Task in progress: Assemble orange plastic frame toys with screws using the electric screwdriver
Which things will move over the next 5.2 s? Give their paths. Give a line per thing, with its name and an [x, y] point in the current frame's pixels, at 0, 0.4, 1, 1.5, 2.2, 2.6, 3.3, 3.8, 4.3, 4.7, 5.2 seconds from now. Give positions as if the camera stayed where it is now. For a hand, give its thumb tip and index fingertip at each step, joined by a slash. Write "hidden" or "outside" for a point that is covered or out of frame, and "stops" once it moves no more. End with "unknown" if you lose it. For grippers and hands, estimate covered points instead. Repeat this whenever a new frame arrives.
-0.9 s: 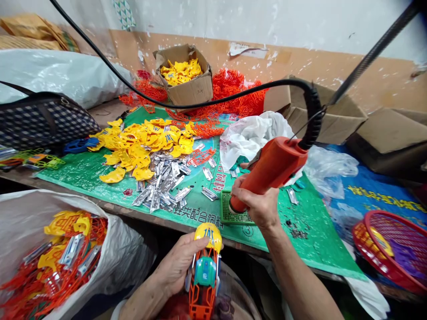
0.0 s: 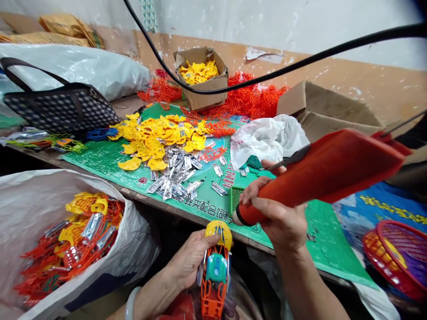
orange frame toy with yellow hood: [217, 268] [216, 267] [216, 267] [215, 267] [218, 258] stops
red electric screwdriver: [317, 175] [291, 177] [277, 180] [269, 186] [293, 170] [290, 172] [327, 178] [323, 192] [322, 195] [320, 198] [318, 201]
right hand: [253, 198]/[261, 177] [238, 202]/[243, 198] [230, 204]/[235, 208] [223, 207]/[230, 205] [250, 186]/[255, 186] [247, 188]/[253, 186] [258, 202]/[266, 187] [248, 213]/[257, 202] [247, 215]/[253, 199] [243, 215]/[253, 195] [244, 216]/[258, 188]

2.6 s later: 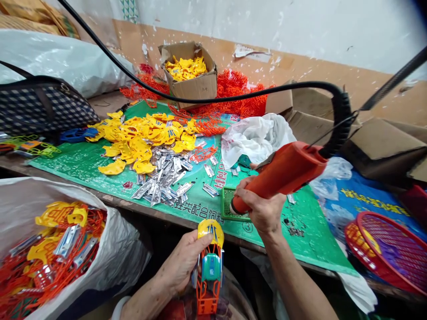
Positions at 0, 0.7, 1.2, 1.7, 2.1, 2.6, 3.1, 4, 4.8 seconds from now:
red electric screwdriver: [280, 175] [319, 183] [313, 197] [312, 201] [310, 204] [307, 207] [304, 179] [280, 178] [281, 178]
left hand: [219, 234]/[220, 241] [219, 234]/[219, 243] [221, 233]/[221, 241] [220, 234]/[220, 240] [219, 233]/[217, 242] [217, 232]/[218, 239] [215, 235]/[214, 245] [214, 238]/[215, 240] [209, 230]/[205, 239]
right hand: [238, 190]/[244, 188] [249, 206]/[257, 190] [239, 219]/[248, 206] [238, 221]/[244, 203] [234, 220]/[244, 198] [235, 221]/[249, 191] [252, 191]/[258, 182] [238, 190]/[242, 193] [236, 192]/[241, 193]

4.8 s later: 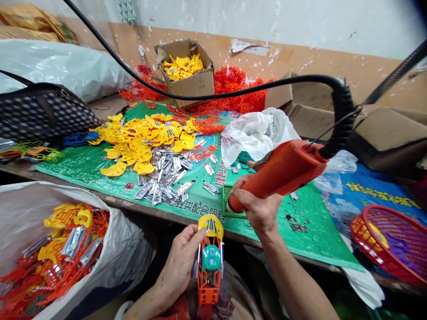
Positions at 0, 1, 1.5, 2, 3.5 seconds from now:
orange frame toy with yellow hood: [211, 258] [210, 258] [210, 259] [211, 259] [150, 250]
red electric screwdriver: [279, 173] [304, 163] [281, 183] [270, 185] [167, 199]
left hand: [209, 228]/[207, 237] [206, 227]/[202, 242] [205, 227]/[204, 243] [205, 226]/[205, 242] [146, 233]/[152, 239]
right hand: [235, 190]/[240, 190] [248, 182]/[255, 181] [219, 209]/[224, 202] [215, 211]/[220, 208] [128, 216]/[155, 171]

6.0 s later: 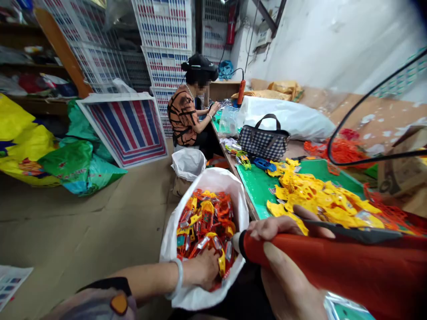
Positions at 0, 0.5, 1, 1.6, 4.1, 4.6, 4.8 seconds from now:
red electric screwdriver: [340, 265] [326, 261] [316, 258] [389, 300] hidden hidden hidden
orange plastic lattice frame: [419, 304] [419, 304] [419, 304] [419, 304] [419, 304] [419, 304] outside

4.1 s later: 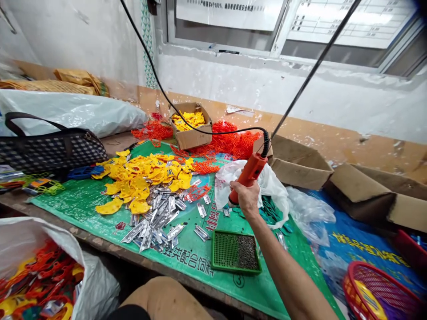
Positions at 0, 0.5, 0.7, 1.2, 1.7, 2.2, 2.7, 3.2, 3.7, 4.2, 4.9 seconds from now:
red electric screwdriver: [249, 174] [285, 172] stops
orange plastic lattice frame: [196, 193] [196, 193] [203, 188] [190, 191] [184, 220] [178, 227] [179, 239] [177, 234] [185, 240] stops
teal plastic insert: hidden hidden hidden hidden [198, 215] [193, 226] [189, 238] [191, 239] [202, 234] [197, 238] [198, 241]
right hand: [232, 181]/[239, 179] [249, 199]/[273, 187] [234, 212]/[232, 211] [223, 209]/[224, 210] [199, 215]/[198, 207] [193, 232]/[191, 218] [198, 237]/[185, 230] [187, 247]/[188, 232] [204, 243]/[202, 217] [203, 246]/[195, 223] [201, 249]/[199, 221]

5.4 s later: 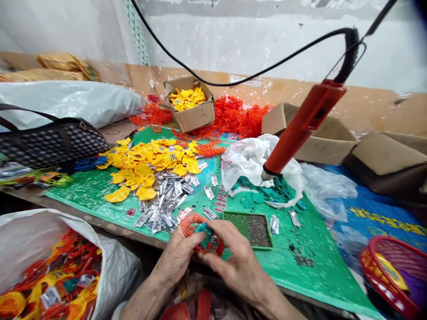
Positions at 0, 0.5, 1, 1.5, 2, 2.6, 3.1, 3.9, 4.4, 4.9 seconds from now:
red electric screwdriver: [302, 129] [297, 147] [263, 179] [268, 180] [265, 181] [279, 179] [294, 202] [287, 205] [302, 196] [272, 184]
orange plastic lattice frame: [202, 235] [208, 250] [211, 251] stops
teal plastic insert: [204, 234] [208, 244] [213, 248] [216, 249] stops
left hand: [208, 231]/[208, 221] [213, 244]/[212, 235] [217, 248]/[214, 241] [220, 247]/[218, 242] [219, 248]/[218, 240] [219, 245]/[216, 238] [221, 244]/[219, 239] [222, 248]/[220, 245] [222, 246]/[218, 244] [222, 249]/[221, 248]
right hand: [210, 251]/[207, 223] [283, 149]/[283, 133] [235, 190]/[241, 190] [241, 188]/[244, 188] [240, 190]/[244, 189] [249, 188]/[252, 187] [242, 223]/[256, 188] [228, 225]/[232, 215] [244, 215]/[249, 203] [241, 194]/[246, 194]

